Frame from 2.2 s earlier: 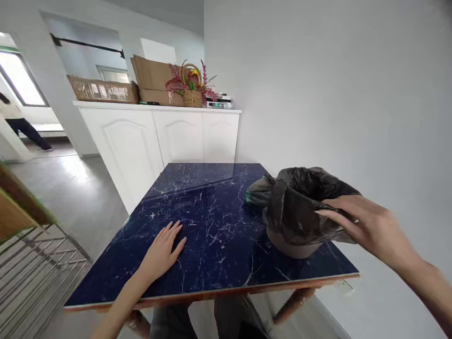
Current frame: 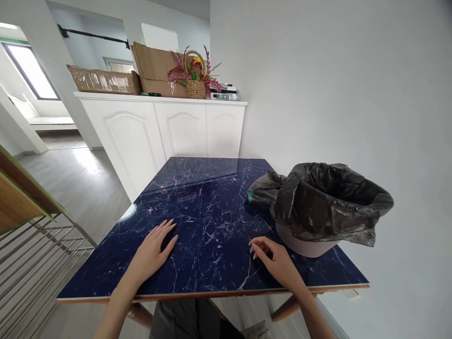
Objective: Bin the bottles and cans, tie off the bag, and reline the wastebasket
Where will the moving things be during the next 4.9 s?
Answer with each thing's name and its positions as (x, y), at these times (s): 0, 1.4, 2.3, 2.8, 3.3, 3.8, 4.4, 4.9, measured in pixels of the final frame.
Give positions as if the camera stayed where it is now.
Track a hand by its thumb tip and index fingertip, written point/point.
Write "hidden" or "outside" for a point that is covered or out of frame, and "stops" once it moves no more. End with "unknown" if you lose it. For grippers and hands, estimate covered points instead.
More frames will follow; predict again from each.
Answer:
black plastic bag: (264, 188) (266, 189) (241, 200) (244, 196) (245, 196) (244, 196) stops
left hand: (178, 238)/(177, 224) (177, 240)/(177, 227) (165, 234)/(160, 224) (128, 227)/(110, 238) (122, 230)/(105, 244) (116, 236)/(101, 248) (114, 242)/(99, 255) (120, 237)/(103, 249)
right hand: (253, 244)/(249, 246) (255, 209)/(253, 201) (233, 226)/(232, 229) (233, 225)/(232, 230) (235, 226)/(232, 229) (232, 228)/(231, 233) stops

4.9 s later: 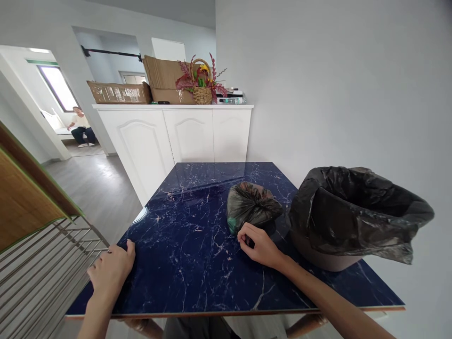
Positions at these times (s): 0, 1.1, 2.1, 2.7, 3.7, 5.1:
black plastic bag: (251, 205) (237, 224) (227, 220) stops
left hand: (131, 241)/(115, 253) (235, 221)/(231, 218) (213, 212)/(216, 207) (201, 208)/(200, 199) (207, 221)/(205, 237) (212, 228)/(212, 233)
right hand: (242, 239)/(240, 244) (262, 214)/(254, 209) (240, 215)/(237, 216) (248, 210)/(245, 197) (256, 202)/(251, 210) (244, 222)/(240, 228)

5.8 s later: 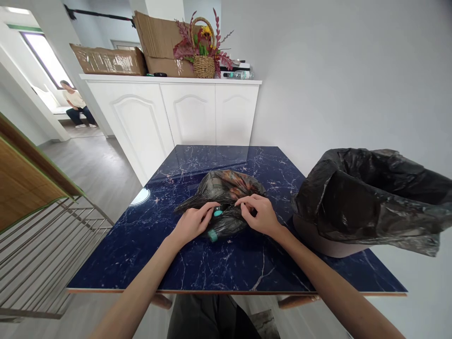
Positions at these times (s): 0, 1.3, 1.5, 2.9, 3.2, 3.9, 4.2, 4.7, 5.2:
black plastic bag: (226, 202) (220, 200) (217, 201) (216, 212) (217, 210) (210, 214) stops
clear bottle with teal cap: (223, 213) (136, 179) (139, 180) (137, 176) stops
clear bottle with teal cap: hidden (223, 224) (223, 224) (223, 224) (223, 223) (150, 204) (114, 194) (122, 189) (119, 187)
left hand: (211, 212)/(219, 206) (133, 154)/(125, 156) (140, 158)/(133, 159) (209, 249)/(207, 260) (219, 235)/(215, 226) unknown

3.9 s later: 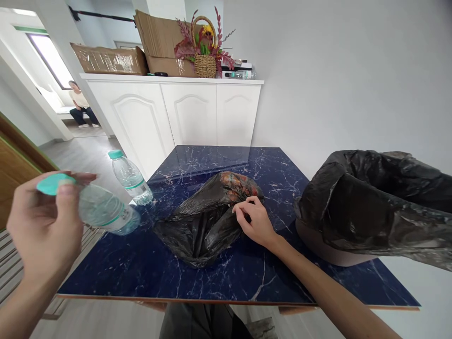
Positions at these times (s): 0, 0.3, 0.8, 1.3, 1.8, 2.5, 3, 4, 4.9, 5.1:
black plastic bag: (208, 218) (208, 219) (208, 218) (211, 218) (217, 215) (233, 191) (230, 198) (224, 202) stops
clear bottle with teal cap: (147, 206) (108, 195) (118, 190) stops
orange soda can: hidden hidden hidden hidden (233, 200) (233, 200) (240, 192) (238, 198) (245, 195) (242, 198)
right hand: (238, 208)/(234, 215) (237, 208)/(234, 216) (237, 208)/(234, 215) (236, 209)/(229, 214) (235, 206)/(237, 217) (257, 201)/(253, 184) (250, 198)/(240, 186) (246, 207)/(234, 190) (238, 202)/(245, 184) (239, 200)/(245, 186)

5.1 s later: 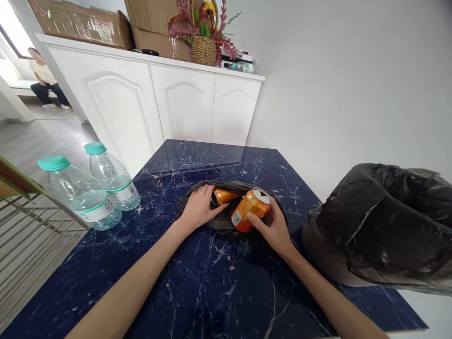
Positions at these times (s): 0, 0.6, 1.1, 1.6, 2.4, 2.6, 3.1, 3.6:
black plastic bag: (226, 215) (234, 214) (240, 214) (249, 208) (233, 218) (234, 219) (239, 220) (242, 209)
orange soda can: (251, 210) (168, 203) (132, 210) stops
orange soda can: (225, 197) (225, 197) (225, 197) (220, 194) (212, 188) (214, 188) (194, 177) (167, 191)
right hand: (248, 214)/(253, 196) (157, 218)/(175, 187) (117, 227)/(137, 196) (171, 207)/(168, 194) (219, 197)/(212, 180) (217, 197)/(213, 181) (186, 191)/(192, 160) (161, 202)/(168, 175)

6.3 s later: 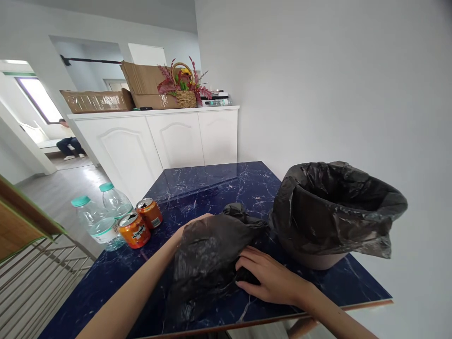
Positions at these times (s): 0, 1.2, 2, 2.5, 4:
black plastic bag: (212, 262) (207, 263) (198, 211) (209, 232) (210, 268)
left hand: (222, 221)/(220, 218) (181, 203)/(173, 199) (176, 158)/(180, 151) (156, 235)/(153, 225) (170, 315)/(179, 270)
right hand: (240, 286)/(237, 277) (278, 278)/(242, 269) (240, 256)/(232, 220) (268, 269)/(237, 242) (262, 333)/(230, 295)

